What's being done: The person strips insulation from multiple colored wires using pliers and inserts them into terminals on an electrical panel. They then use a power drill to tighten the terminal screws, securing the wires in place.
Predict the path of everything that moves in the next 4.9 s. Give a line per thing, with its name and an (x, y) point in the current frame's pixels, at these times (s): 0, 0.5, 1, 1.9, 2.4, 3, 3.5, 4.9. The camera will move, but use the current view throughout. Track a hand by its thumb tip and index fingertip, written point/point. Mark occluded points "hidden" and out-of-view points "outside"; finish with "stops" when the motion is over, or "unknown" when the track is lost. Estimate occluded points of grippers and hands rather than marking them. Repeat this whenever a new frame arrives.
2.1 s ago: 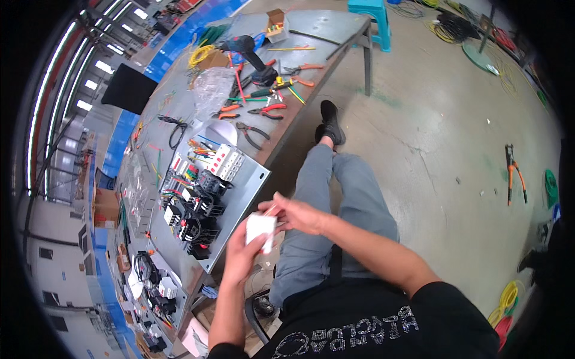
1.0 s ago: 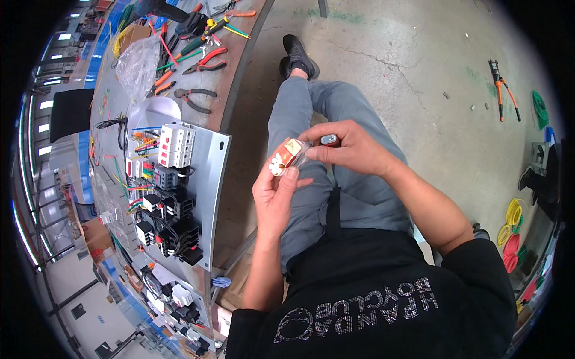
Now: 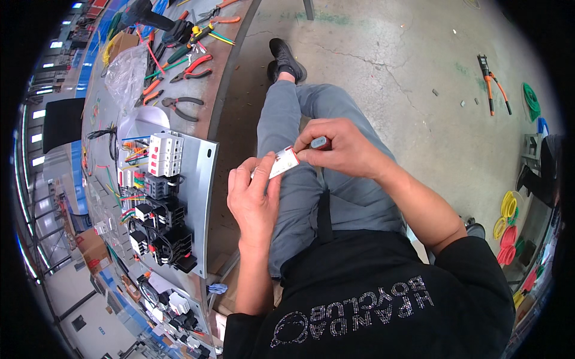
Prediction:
white and red cigarette pack: (283, 163) (281, 165) (280, 162) (282, 165) (275, 166) (321, 305) (279, 185) (292, 193)
red lighter: (320, 143) (318, 144) (321, 138) (312, 144) (338, 117) (334, 103) (349, 129) (329, 267)
cigarette: hidden hidden hidden hidden (292, 149) (287, 223) (279, 316) (279, 316)
left hand: (276, 175)/(270, 156) (279, 178)/(276, 156) (277, 174)/(272, 155) (279, 177)/(277, 159) (275, 176)/(265, 159) (321, 302)/(311, 306) (288, 194)/(275, 173) (268, 203)/(289, 190)
right hand: (303, 156)/(300, 151) (305, 158)/(305, 153) (304, 150)/(302, 137) (301, 156)/(292, 144) (314, 129)/(308, 114) (324, 107)/(327, 109) (352, 133)/(351, 128) (311, 273)/(304, 255)

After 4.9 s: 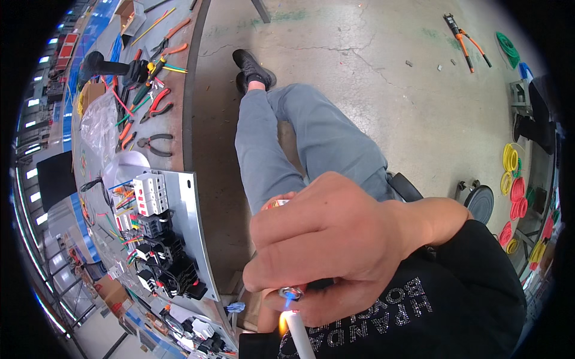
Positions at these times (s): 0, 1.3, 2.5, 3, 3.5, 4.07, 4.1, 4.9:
white and red cigarette pack: (278, 204) (282, 187) (159, 55) (161, 55) (165, 27) stops
red lighter: (291, 292) hidden (154, 40) stops
left hand: (257, 219)/(276, 200) (254, 187)/(278, 167) (277, 199)/(269, 186) (273, 201)/(266, 188) (271, 198)/(265, 186) (279, 199)/(275, 186) (279, 200)/(275, 187) (296, 235)/(300, 230)
right hand: (280, 296)/(266, 281) (280, 190)/(267, 165) (209, 57)/(197, 43) (174, 50)/(159, 50) (175, 30)/(168, 16) (334, 92)/(331, 81) (341, 99)/(338, 88) (397, 166)/(403, 174)

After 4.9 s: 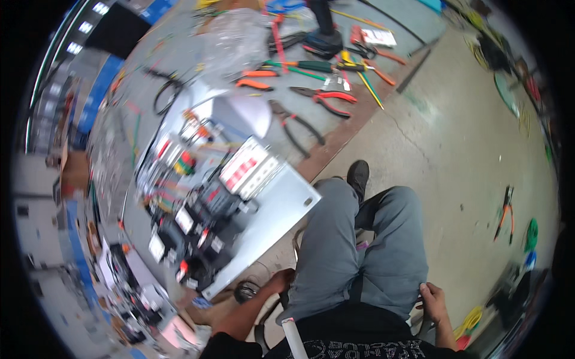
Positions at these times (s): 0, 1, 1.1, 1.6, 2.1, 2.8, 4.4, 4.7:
orange-handled wire stripper: (373, 52) (373, 52) (373, 52) (373, 52) (373, 52) (380, 50) (183, 208) (184, 180)
left hand: (295, 276)/(299, 273) (284, 249)/(286, 240) (290, 254)/(289, 242) (285, 262)/(284, 255) (284, 267)/(284, 262) (196, 298)/(193, 289) (118, 182)/(129, 175) (165, 176)/(175, 169)
right hand: (423, 285)/(419, 292) (409, 276)/(412, 254) (415, 266)/(417, 244) (460, 215)/(440, 204) (409, 127)/(413, 117) (381, 45)/(387, 49) (198, 213)/(201, 187) (196, 195)/(205, 168)

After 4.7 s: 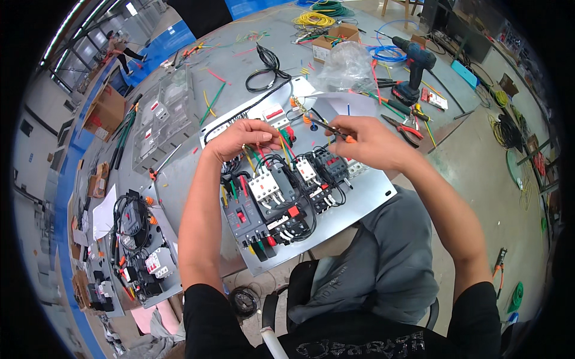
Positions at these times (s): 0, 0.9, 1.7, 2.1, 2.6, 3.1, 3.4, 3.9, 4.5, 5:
orange-handled wire stripper: (336, 132) (302, 139) (285, 132) (280, 136) stops
short yellow wire: (286, 151) (271, 141) (265, 142) (262, 140) (262, 141) (266, 143) stops
left hand: (269, 135)/(277, 135) (267, 143)/(280, 147) (267, 142)/(281, 144) (266, 144)/(279, 147) (268, 145)/(281, 148) (270, 147)/(284, 145) stops
right hand: (333, 149)/(334, 137) (320, 149)/(318, 135) (306, 135)/(301, 124) (303, 140)/(298, 127) (302, 140)/(298, 129) (301, 140)/(297, 129) (302, 140)/(297, 129) (303, 139)/(294, 127) (306, 139)/(296, 127) (309, 137)/(295, 125)

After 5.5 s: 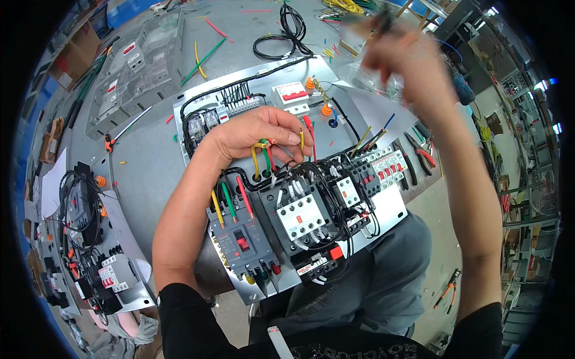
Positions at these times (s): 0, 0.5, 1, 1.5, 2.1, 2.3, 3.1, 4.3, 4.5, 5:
orange-handled wire stripper: (382, 24) (371, 103) (340, 137) (319, 135) (317, 135) (317, 134) (316, 131) (341, 131) (342, 133) (333, 135)
left hand: (296, 139)/(306, 142) (293, 136)/(301, 133) (291, 134)/(299, 135) (291, 136)/(306, 131) (289, 133)/(307, 130) (289, 132)/(307, 131) (292, 136)/(308, 134) (298, 136)/(304, 135) (300, 135)/(303, 133) (294, 135)/(299, 136)
right hand: (373, 62)/(364, 50) (374, 119)/(358, 94) (358, 149)/(349, 126) (338, 144)/(337, 129) (338, 142)/(333, 127) (338, 143)/(333, 128) (336, 124)/(329, 112) (360, 145)/(348, 120) (360, 146)/(349, 122) (350, 148)/(344, 126)

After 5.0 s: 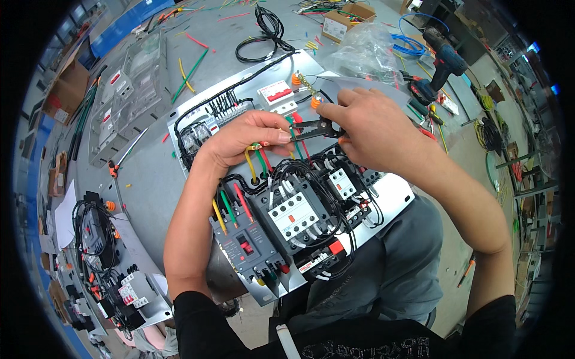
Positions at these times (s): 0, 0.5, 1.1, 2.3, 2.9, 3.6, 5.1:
orange-handled wire stripper: (324, 128) (311, 132) (311, 130) (312, 127) (329, 105) (314, 129) (315, 127)
right hand: (343, 139)/(334, 117) (331, 140)/(315, 118) (331, 137)/(318, 118) (336, 127)/(317, 112) (352, 110)/(327, 91) (337, 132)/(318, 116) (338, 131)/(326, 117)

